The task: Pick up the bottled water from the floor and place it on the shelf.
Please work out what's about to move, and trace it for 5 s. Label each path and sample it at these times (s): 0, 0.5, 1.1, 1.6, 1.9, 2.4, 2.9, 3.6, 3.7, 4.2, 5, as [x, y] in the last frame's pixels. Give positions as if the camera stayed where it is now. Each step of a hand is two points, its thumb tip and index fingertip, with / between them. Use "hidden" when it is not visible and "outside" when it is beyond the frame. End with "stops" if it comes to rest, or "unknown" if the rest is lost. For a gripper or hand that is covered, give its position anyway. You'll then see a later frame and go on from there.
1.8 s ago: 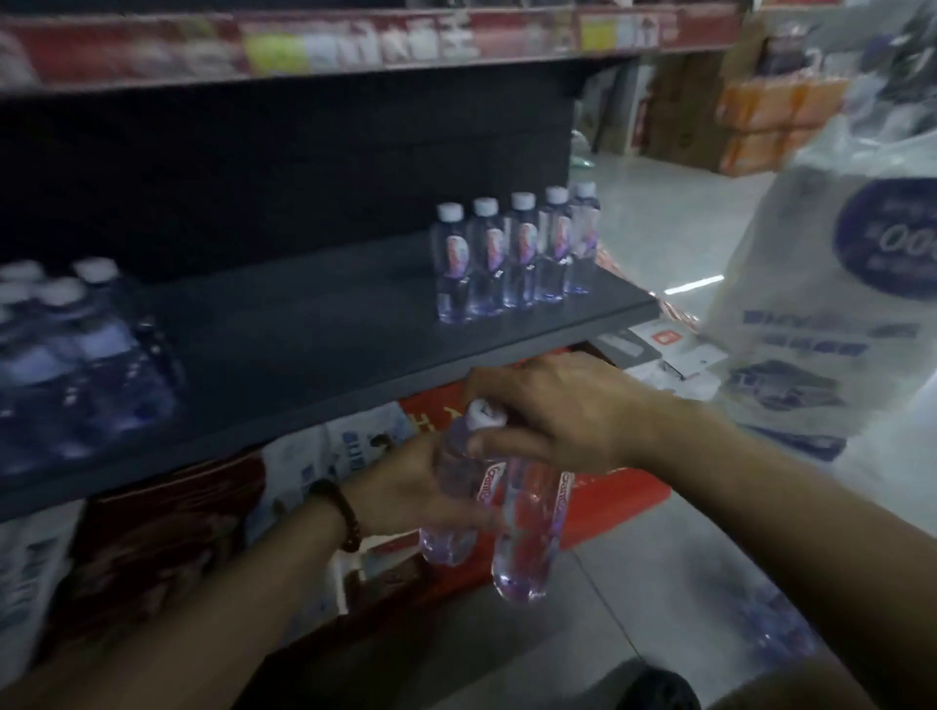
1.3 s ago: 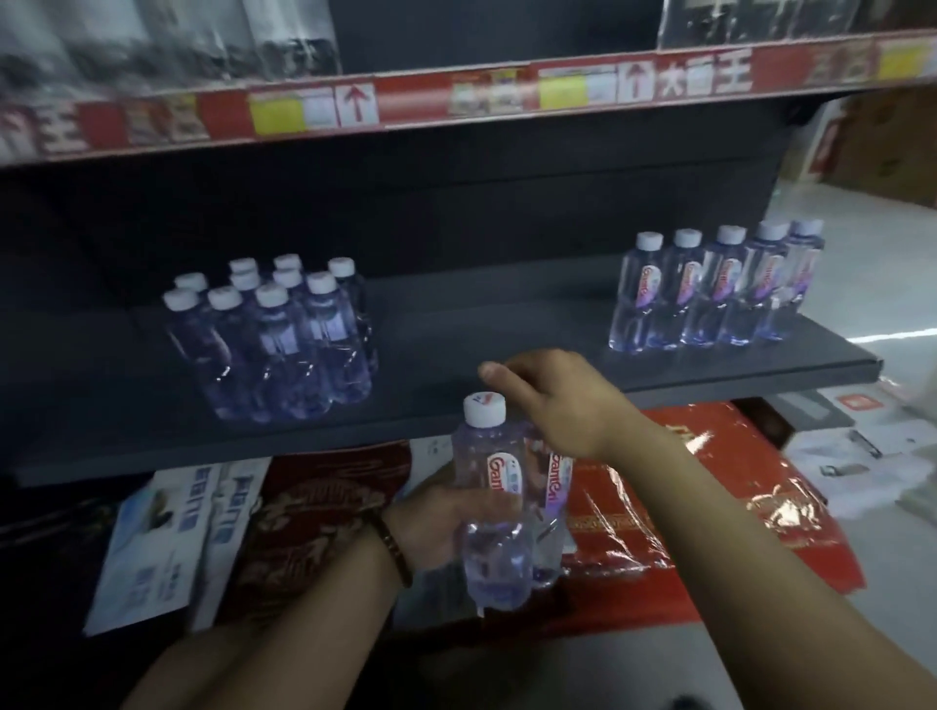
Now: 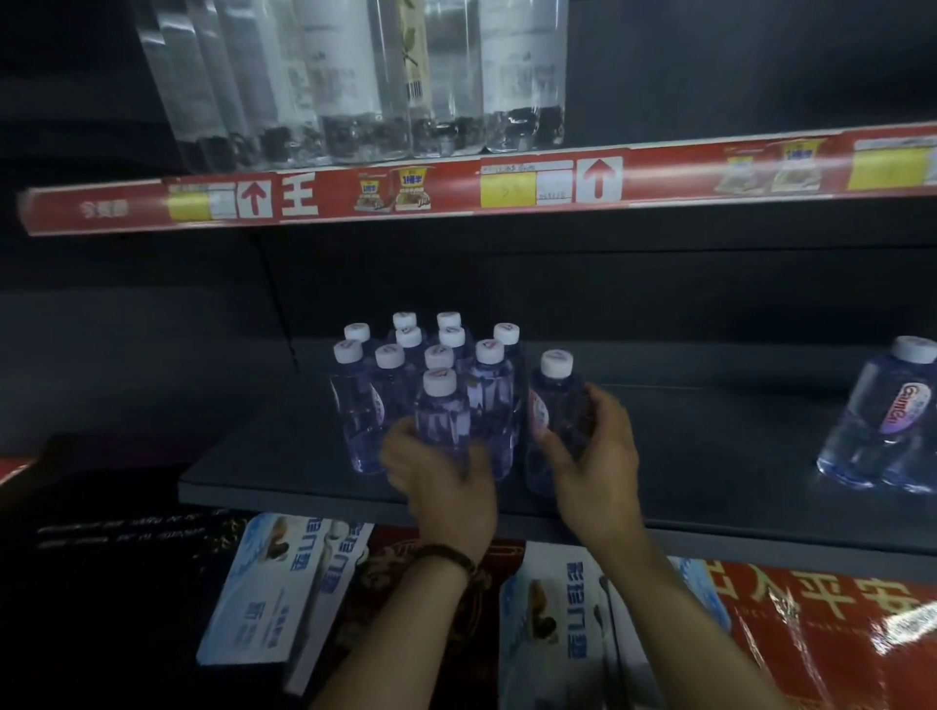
small Ganten water bottle: [556, 422] [533, 410] stops
small Ganten water bottle: hidden hidden hidden hidden hidden hidden hidden outside outside [676, 640] [516, 432]
small Ganten water bottle: hidden hidden hidden hidden hidden outside hidden hidden outside [771, 677] [608, 443]
left hand: [473, 444]/[420, 419] [488, 451]/[429, 424] [642, 541]/[642, 527] outside outside outside outside outside outside [746, 663]/[759, 635] [587, 423]/[570, 433]
right hand: [539, 428]/[574, 384] [529, 458]/[543, 423] [683, 519]/[679, 514] outside unknown

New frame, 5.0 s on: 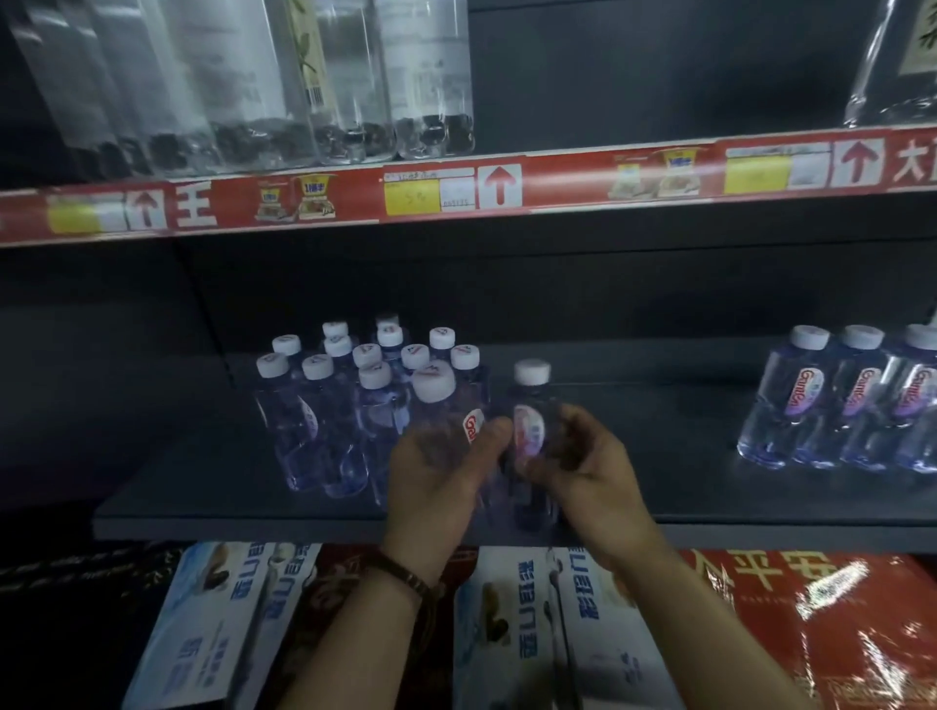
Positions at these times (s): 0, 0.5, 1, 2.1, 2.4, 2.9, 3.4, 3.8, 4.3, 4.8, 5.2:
small Ganten water bottle: [444, 439] [435, 437] [427, 428] hidden hidden hidden hidden hidden [427, 434] stops
small Ganten water bottle: [531, 444] [543, 416] [508, 403] hidden hidden hidden hidden [505, 381] stops
small Ganten water bottle: outside outside outside outside outside outside outside outside [628, 630] [504, 475] [493, 447]
small Ganten water bottle: outside outside outside outside outside outside outside outside [711, 703] [594, 491] [561, 427]
left hand: [506, 426]/[496, 437] [472, 447]/[404, 412] [438, 478]/[420, 464] outside outside outside outside outside [706, 676]/[698, 645] [561, 460]/[530, 463] [514, 477]/[466, 435]
right hand: [520, 462]/[529, 416] [521, 434]/[557, 399] [511, 459]/[506, 422] outside outside outside outside outside [643, 501]/[652, 510] [582, 499]/[570, 471] [527, 450]/[567, 412]

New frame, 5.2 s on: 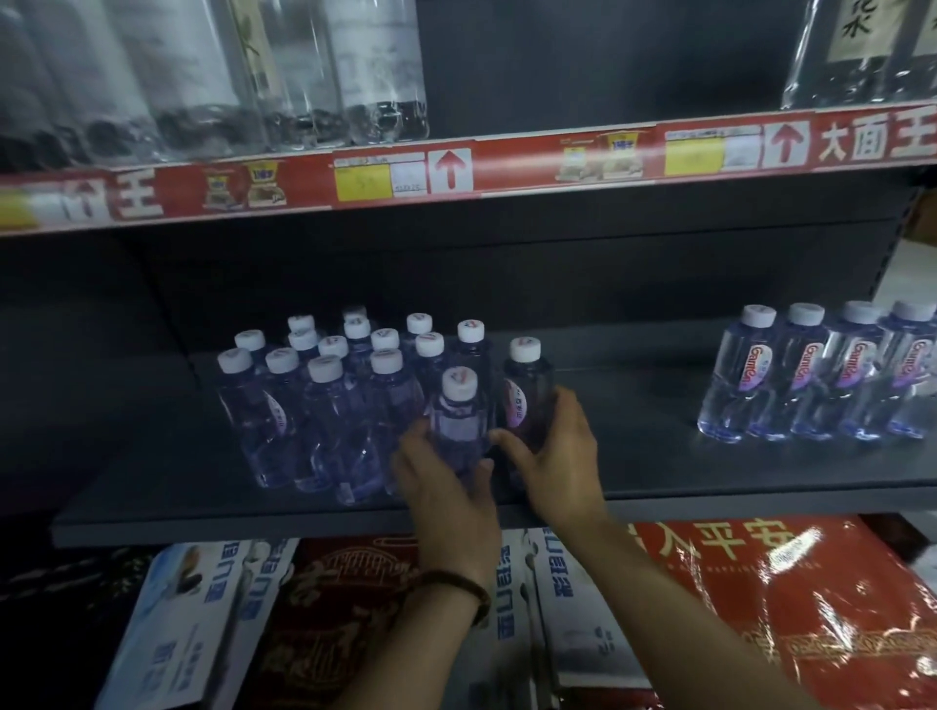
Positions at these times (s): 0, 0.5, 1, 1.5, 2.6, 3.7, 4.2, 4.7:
small Ganten water bottle: [460, 432] [460, 411] [452, 420] stops
small Ganten water bottle: [526, 410] [506, 401] [492, 402] stops
small Ganten water bottle: outside outside outside outside outside [742, 613] [652, 479] [616, 410]
small Ganten water bottle: outside outside outside outside outside [868, 674] [734, 458] [690, 414]
left hand: [481, 461]/[433, 421] [481, 469]/[445, 449] [558, 509]/[563, 495] outside outside [860, 683]/[847, 620] [725, 441]/[726, 451] [673, 400]/[628, 381]
right hand: [494, 434]/[532, 396] [502, 469]/[523, 434] [594, 472]/[589, 451] outside outside [790, 423]/[795, 477] [746, 363]/[714, 402] [685, 447]/[693, 422]

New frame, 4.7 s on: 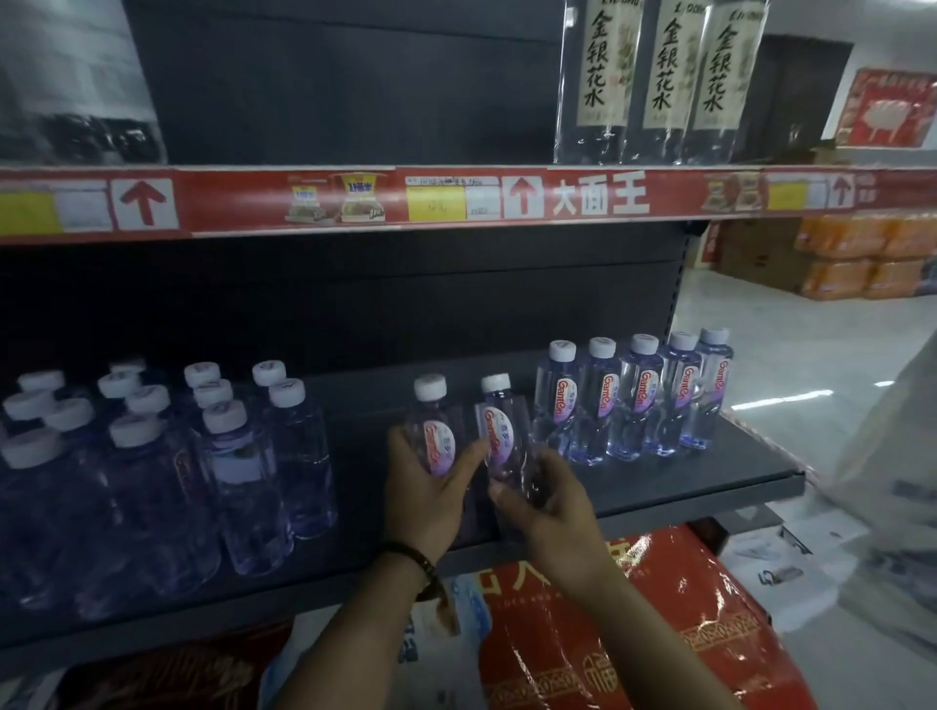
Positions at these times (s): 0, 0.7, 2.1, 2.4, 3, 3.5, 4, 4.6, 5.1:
small Ganten water bottle: [435, 454] [476, 440] [665, 427] [684, 422] [703, 416] stops
small Ganten water bottle: [507, 451] [534, 440] [759, 410] [752, 409] [747, 407] stops
left hand: [482, 440]/[442, 423] [501, 484]/[477, 439] [662, 466]/[641, 444] [697, 461]/[651, 438] [715, 451]/[655, 438] [713, 454]/[660, 431] [715, 457]/[667, 433] [410, 507]/[414, 501] [275, 535]/[254, 509]
right hand: [498, 488]/[507, 460] [532, 478]/[536, 427] [728, 436]/[751, 396] [727, 457]/[745, 410] [735, 453]/[763, 449] [722, 445]/[743, 419] [730, 447]/[754, 411] [496, 435]/[496, 427] [284, 463]/[305, 409]

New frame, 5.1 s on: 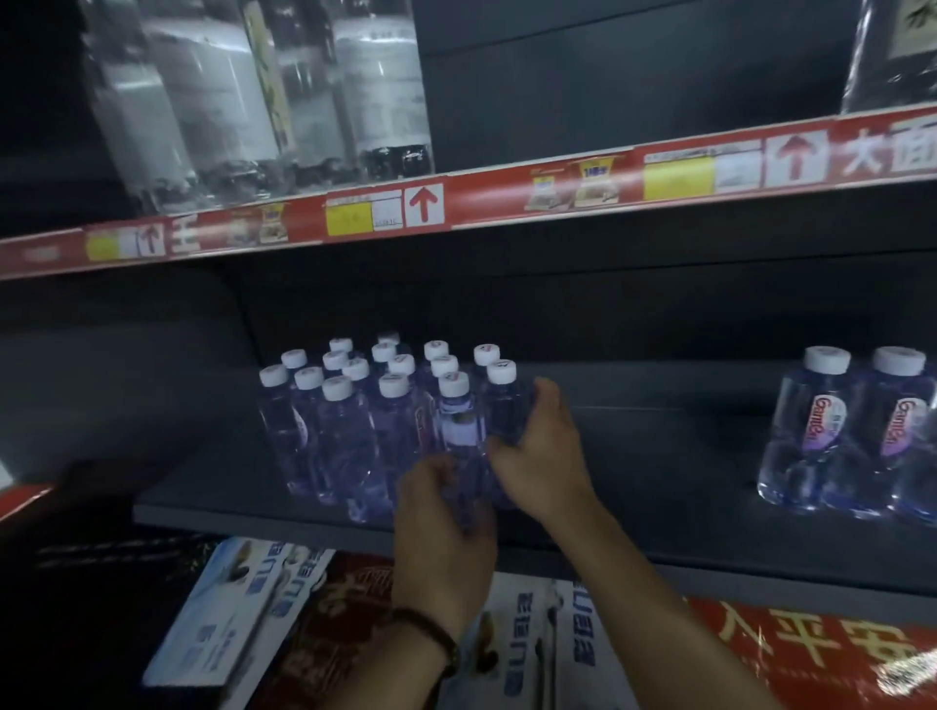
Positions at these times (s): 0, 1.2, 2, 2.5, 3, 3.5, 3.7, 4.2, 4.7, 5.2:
small Ganten water bottle: [461, 436] [461, 436] [461, 436] [461, 436] [461, 436] [462, 445] [465, 447] [548, 444] [748, 461] [880, 469]
small Ganten water bottle: [505, 425] [715, 457] outside outside outside stops
left hand: [481, 496]/[467, 468] [724, 511]/[715, 477] [934, 530]/[894, 482] outside/[933, 487] [792, 504]/[808, 496] [469, 496]/[460, 485] [455, 506]/[455, 469] [540, 497]/[542, 457] [735, 516]/[732, 476] [845, 527]/[844, 482]
right hand: [493, 434]/[513, 390] [773, 439]/[736, 378] outside outside [827, 529]/[822, 498] [472, 488]/[477, 455] [476, 499]/[482, 447] [589, 551]/[567, 470] [783, 612]/[772, 513] [907, 646]/[902, 536]

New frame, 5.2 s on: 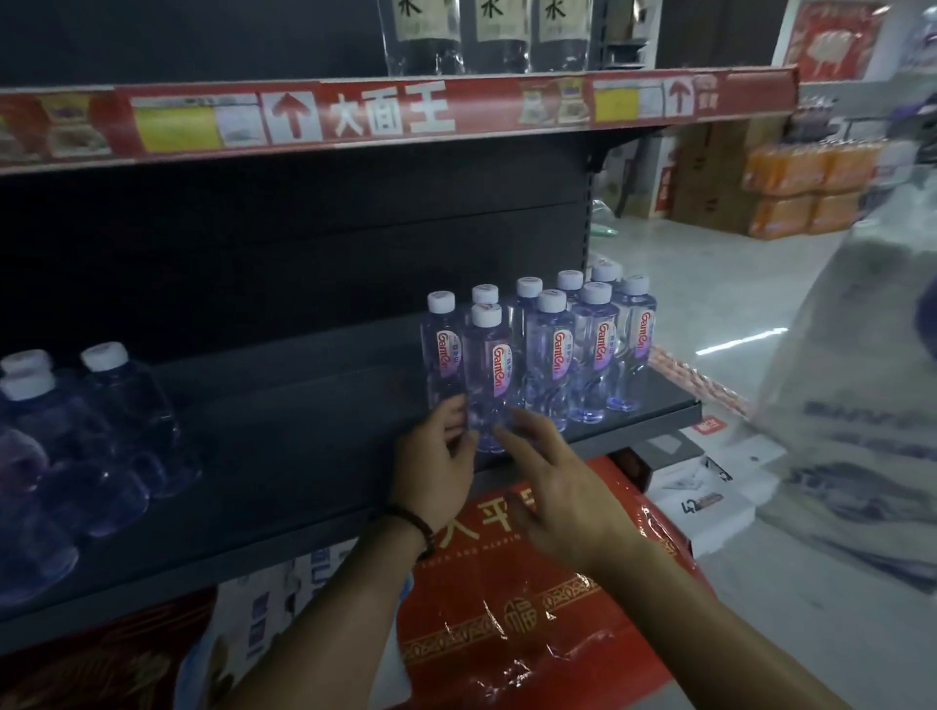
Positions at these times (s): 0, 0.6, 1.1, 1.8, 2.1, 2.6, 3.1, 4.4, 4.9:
small Ganten water bottle: [22, 512] [22, 512] [22, 512] [8, 498] [96, 479] [332, 411] [444, 387] stops
small Ganten water bottle: [142, 422] [142, 422] [142, 422] [142, 422] [142, 422] [142, 422] [142, 422] [141, 420] [197, 420]
small Ganten water bottle: [490, 378] [509, 372] stops
left hand: [471, 429]/[469, 394] [482, 437]/[486, 392] [135, 481]/[124, 453] outside [71, 529]/[55, 484] [324, 449]/[327, 417] [432, 424]/[429, 393] [95, 496]/[103, 442] [182, 473]/[176, 420]
right hand: [510, 498]/[499, 423] [517, 495]/[514, 429] [193, 515]/[168, 488] [44, 587]/[10, 502] [137, 580]/[94, 480] [354, 513]/[333, 424] [456, 490]/[450, 405] [143, 481]/[154, 428] [224, 459]/[231, 425]

